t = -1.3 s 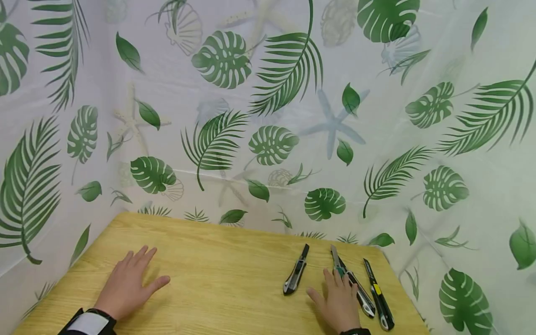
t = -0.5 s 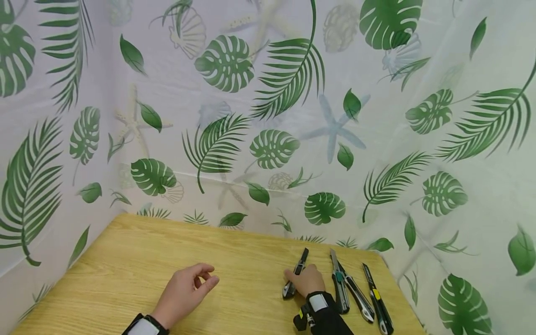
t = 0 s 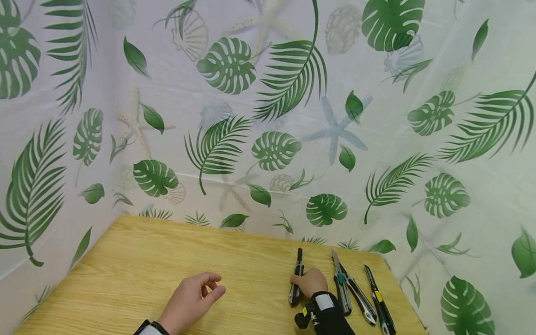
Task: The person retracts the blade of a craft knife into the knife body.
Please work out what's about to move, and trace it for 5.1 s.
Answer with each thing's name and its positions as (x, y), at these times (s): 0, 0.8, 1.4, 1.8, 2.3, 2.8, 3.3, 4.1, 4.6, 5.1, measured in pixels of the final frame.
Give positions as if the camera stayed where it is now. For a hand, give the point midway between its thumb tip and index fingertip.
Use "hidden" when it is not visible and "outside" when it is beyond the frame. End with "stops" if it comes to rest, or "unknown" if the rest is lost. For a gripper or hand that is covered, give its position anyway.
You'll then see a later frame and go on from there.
black and silver craft knife: (296, 281) (277, 268) (255, 272) (254, 276) (252, 278) (250, 280) stops
left hand: (237, 273) (245, 270) (260, 282) (260, 287) (257, 289) stops
right hand: (301, 272) (285, 255) (266, 257) (262, 258) (261, 255) (259, 257) (256, 259) (253, 259) (252, 260) (252, 264)

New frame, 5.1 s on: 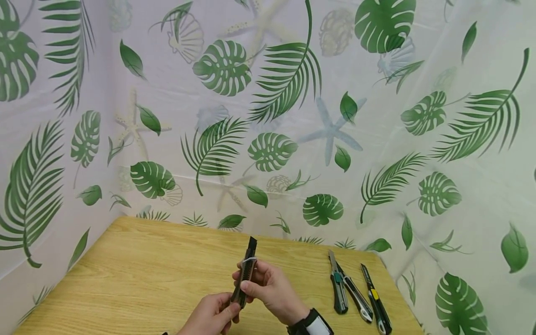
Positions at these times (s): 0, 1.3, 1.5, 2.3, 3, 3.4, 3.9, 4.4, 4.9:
black and silver craft knife: (244, 282) (247, 284) (245, 287) (242, 290) (241, 292) (237, 293) (235, 295) (229, 294) (220, 288)
left hand: (253, 292) (246, 296) (241, 292) (239, 277) (252, 286) (248, 288) (246, 290) (239, 289) (231, 284)
right hand: (249, 265) (252, 271) (253, 270) (253, 271) (249, 278) (250, 275) (253, 273) (259, 270) (268, 265)

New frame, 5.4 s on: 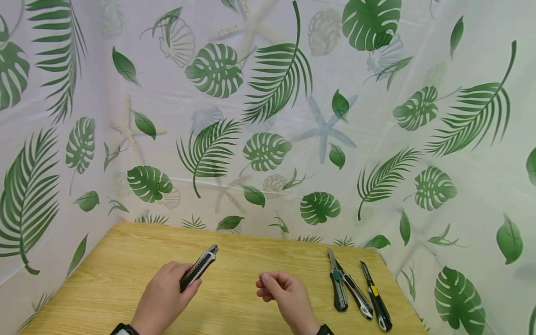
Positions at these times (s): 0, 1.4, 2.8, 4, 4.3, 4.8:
black and silver craft knife: (196, 270) (178, 258) (169, 260) (161, 274) stops
craft knife with teal slider: (338, 287) (338, 287) (338, 287) (338, 287) (338, 287) (333, 277)
left hand: (212, 267) (193, 260) (190, 261) (265, 301) (274, 319) (272, 325)
right hand: (269, 266) (269, 272) (285, 272) (324, 261) (334, 267) (339, 282)

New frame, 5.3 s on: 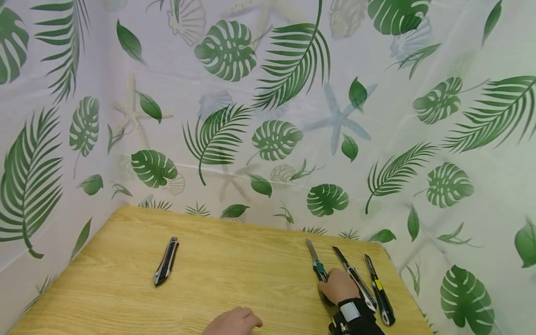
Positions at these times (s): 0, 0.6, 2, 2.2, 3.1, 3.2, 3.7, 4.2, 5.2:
craft knife with teal slider: (322, 276) (291, 281) (269, 273) (263, 277) (265, 289) (266, 290) (265, 296) (268, 299) (281, 317)
left hand: (272, 321) (262, 297) (262, 269) (263, 268) (262, 271) (261, 272) (262, 279) (263, 286) (265, 289)
right hand: (327, 276) (298, 268) (271, 253) (266, 254) (262, 258) (265, 255) (267, 251) (267, 250) (268, 255)

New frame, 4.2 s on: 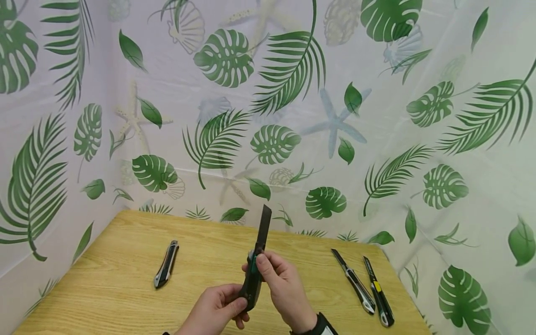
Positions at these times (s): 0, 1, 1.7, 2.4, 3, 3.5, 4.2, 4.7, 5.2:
craft knife with teal slider: (253, 275) (255, 281) (253, 279) (252, 279) (252, 278) (252, 275) (255, 273) (246, 286) (246, 288)
left hand: (260, 284) (262, 287) (261, 286) (260, 286) (261, 287) (260, 283) (252, 275) (236, 263) (235, 263)
right hand: (263, 248) (265, 253) (260, 257) (259, 260) (258, 263) (256, 264) (255, 265) (261, 264) (261, 268)

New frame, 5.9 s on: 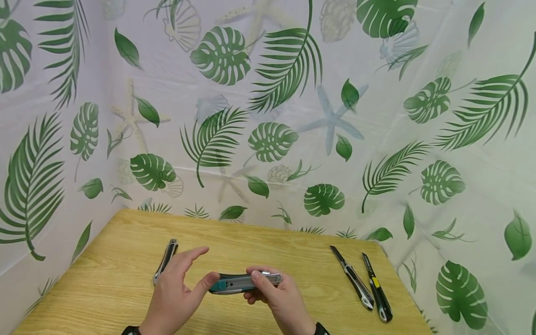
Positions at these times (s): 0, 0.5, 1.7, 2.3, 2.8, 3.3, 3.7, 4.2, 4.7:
craft knife with teal slider: (243, 283) (243, 284) (249, 288) (242, 278) (224, 265) (212, 259) (206, 252) (197, 244) (193, 244)
left hand: (228, 252) (253, 271) (261, 280) (252, 274) (239, 262) (229, 258) (223, 252) (213, 246) (210, 248)

